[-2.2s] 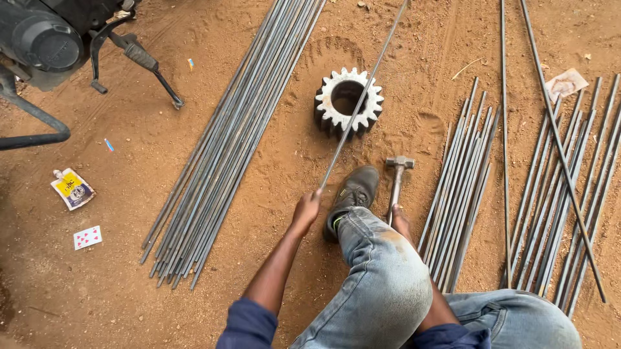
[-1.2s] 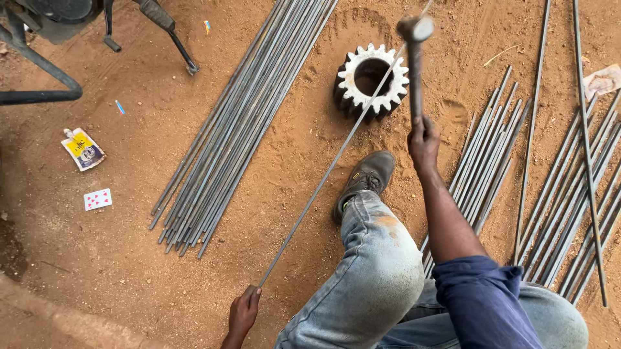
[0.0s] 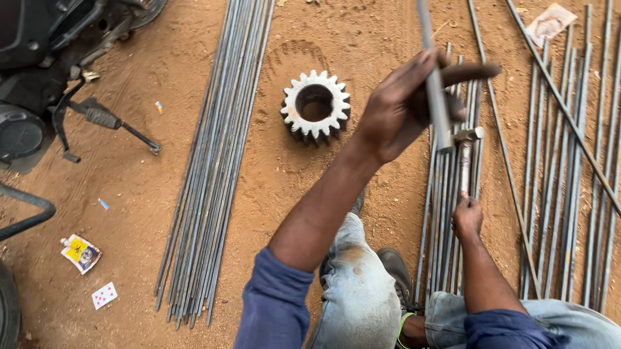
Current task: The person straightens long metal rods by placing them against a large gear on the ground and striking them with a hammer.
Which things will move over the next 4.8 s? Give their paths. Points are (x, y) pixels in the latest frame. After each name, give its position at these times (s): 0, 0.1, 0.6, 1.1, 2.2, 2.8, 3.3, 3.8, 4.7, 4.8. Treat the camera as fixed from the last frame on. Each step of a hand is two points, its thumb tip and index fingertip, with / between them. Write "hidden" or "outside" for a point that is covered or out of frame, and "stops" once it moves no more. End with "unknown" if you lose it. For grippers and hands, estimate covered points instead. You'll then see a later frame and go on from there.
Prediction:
metal hammer: (466, 160) (466, 159) (441, 163) (393, 178) (372, 87) (360, 78) (350, 84) (357, 123) (350, 139) (348, 135)
long square metal rod: (428, 44) (442, 36) (348, 84) (315, 152) (321, 146) (300, 214) (291, 254) (304, 213) (324, 113) (336, 108)
left hand: (421, 57)/(446, 66) (426, 30)/(462, 41) (341, 138)/(350, 150) (291, 321)/(281, 326) (296, 253)/(302, 262) (274, 296)/(275, 299) (259, 340)/(262, 345) outside (325, 191)/(331, 192) (340, 172)/(352, 176)
right hand: (465, 196)/(463, 200) (465, 195)/(463, 200) (441, 199)/(443, 200) (400, 207)/(403, 209) (378, 147)/(374, 144) (369, 133)/(367, 129) (371, 136)/(367, 136) (377, 163)/(379, 162) (370, 174)/(370, 179) (372, 169)/(370, 170)

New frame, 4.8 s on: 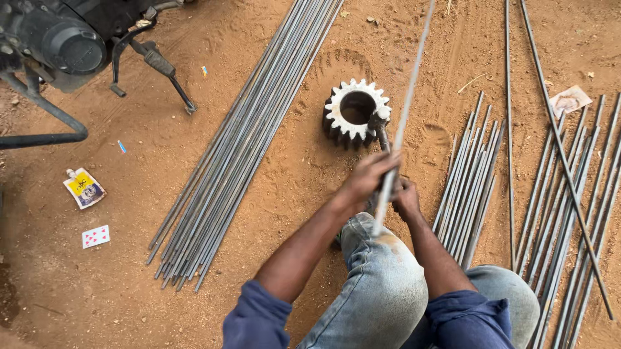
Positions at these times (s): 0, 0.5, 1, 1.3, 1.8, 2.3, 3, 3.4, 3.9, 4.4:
metal hammer: (383, 139) (384, 140) (391, 145) (412, 122) (395, 129) (394, 136) (398, 144) (400, 140) (411, 128) (387, 130)
long square metal rod: (408, 102) (548, 67) (397, 98) (365, 124) (360, 136) (432, 115) (374, 101) (358, 139) (373, 113) (323, 194)
left hand: (394, 159)/(401, 166) (522, 51)/(561, 72) (384, 149)/(385, 162) (320, 232)/(320, 232) (310, 252)/(308, 255) (424, 153)/(433, 167) (338, 201)/(335, 195) (305, 263)/(299, 270) (318, 206)/(319, 213) (283, 259)/(284, 263)
right hand: (398, 175)/(394, 176) (390, 183)/(392, 186) (402, 178)/(397, 192) (419, 166)/(408, 180) (399, 169)/(396, 175) (400, 181)/(399, 190) (407, 177)/(403, 191) (407, 180)/(403, 194) (417, 174)/(410, 182) (402, 167)/(400, 171)

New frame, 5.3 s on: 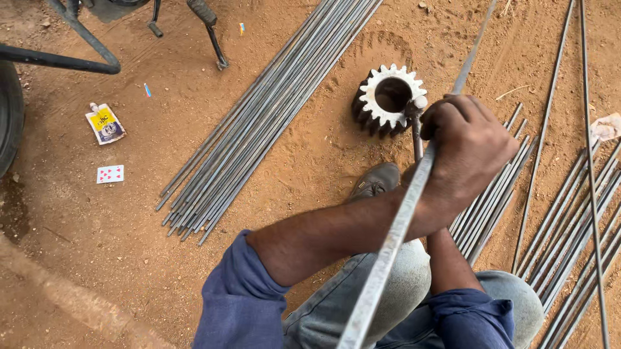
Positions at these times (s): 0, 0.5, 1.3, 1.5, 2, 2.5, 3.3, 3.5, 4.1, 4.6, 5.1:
metal hammer: (417, 133) (427, 131) (435, 124) (420, 138) (425, 135) (444, 107) (422, 140) (419, 135) (419, 134) (420, 135) (438, 135)
long square metal rod: (423, 170) (310, 172) (329, 191) (349, 174) (339, 182) (303, 233) (406, 107) (412, 92) (619, 90) outside (411, 91)
left hand: (450, 96)/(443, 98) (303, 178)/(302, 174) (260, 274)/(260, 277) (306, 234)/(306, 232) (297, 243)/(297, 241) outside (352, 189)/(350, 187) (361, 182)/(355, 180) (620, 68)/outside outside (330, 208)/(328, 217)
right hand: (435, 134)/(429, 136) (429, 170)/(418, 180) (429, 172)/(423, 180) (422, 178)/(417, 187) (432, 172)/(419, 186) (435, 155)/(425, 162) (426, 176)/(424, 193) (424, 173)/(418, 185) (418, 175)/(415, 177) (418, 177)/(414, 180) (439, 168)/(426, 183)

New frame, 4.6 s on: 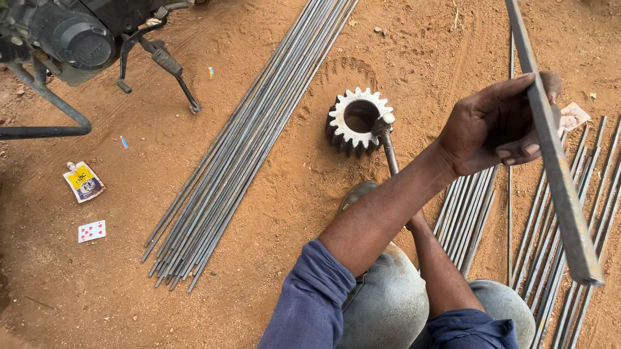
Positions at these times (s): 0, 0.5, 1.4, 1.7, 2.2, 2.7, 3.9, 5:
metal hammer: (389, 148) (405, 147) (395, 148) (392, 154) (394, 143) (392, 145) (395, 144) (391, 154)
long square metal rod: (539, 97) (373, 110) (381, 105) (387, 105) (514, 42) (543, 35) (385, 107) (554, 43)
left hand: (518, 75)/(549, 101) (313, 230)/(313, 239) (349, 174)/(344, 176) (362, 164)/(365, 170) (514, 64)/(533, 95) (538, 52)/(558, 81) (347, 184)/(345, 191) (541, 72)/(569, 91)
right hand: (393, 189)/(390, 192) (411, 177)/(401, 193) (400, 187)/(401, 194) (400, 188)/(404, 199) (397, 185)/(402, 191) (397, 187)/(404, 194) (401, 183)/(403, 183) (394, 202)/(398, 194)

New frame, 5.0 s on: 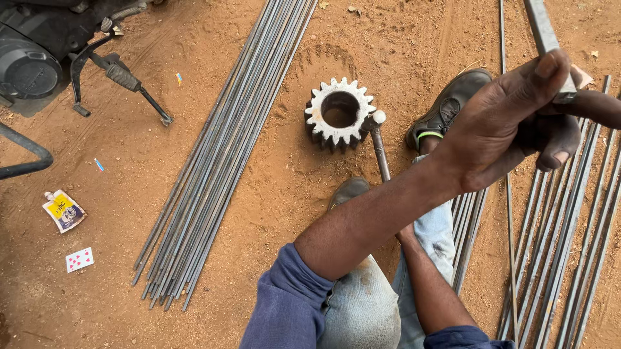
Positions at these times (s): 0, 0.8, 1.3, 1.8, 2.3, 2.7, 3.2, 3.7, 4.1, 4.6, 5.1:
metal hammer: (379, 150) (388, 159) (422, 107) (379, 145) (380, 153) (378, 153) (379, 150) (392, 148) (400, 107) (387, 147) (381, 149)
long square metal rod: (543, 34) (381, 80) (353, 117) (353, 115) (466, 109) (547, 100) (551, 89) (352, 115) (347, 139) (354, 118) (471, 114)
left hand: (528, 75)/(567, 98) (349, 173)/(352, 185) (313, 228)/(315, 235) (321, 218)/(323, 223) (472, 186)/(486, 203) (543, 149)/(572, 188) (539, 130)/(593, 146) (317, 223)/(321, 226) (300, 273)/(303, 274) (317, 230)/(322, 231) (463, 198)/(491, 110)
right hand: (387, 203)/(392, 193) (396, 197)/(389, 205) (414, 174)/(408, 172) (389, 187)/(389, 186) (393, 196)/(399, 182) (384, 202)/(385, 189) (386, 201)/(389, 192) (403, 188)/(397, 205) (399, 166)/(395, 175) (394, 186)/(392, 198) (395, 189)/(392, 198)

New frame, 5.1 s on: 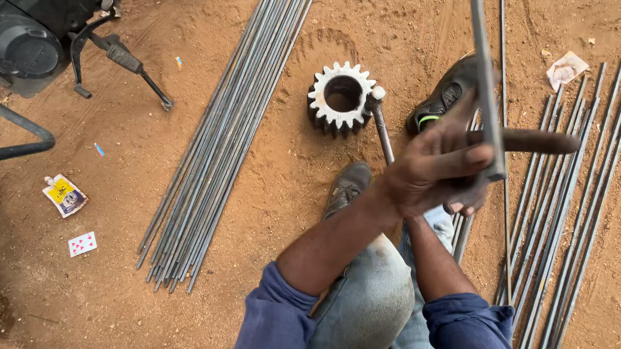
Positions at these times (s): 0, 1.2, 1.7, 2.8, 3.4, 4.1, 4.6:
metal hammer: (382, 131) (390, 127) (394, 93) (386, 128) stops
long square metal rod: (484, 68) (377, 95) (359, 86) (331, 133) (366, 66) outside hidden
left hand: (476, 151)/(503, 67) (355, 175)/(358, 184) (330, 171)/(330, 177) (291, 265)/(289, 272) (311, 190)/(306, 193) outside outside
right hand: (396, 170)/(393, 180) (400, 165)/(394, 181) (397, 147)/(393, 154) (396, 163)/(401, 169) (392, 163)/(398, 167) (391, 158)/(398, 161) (393, 158)/(398, 163)

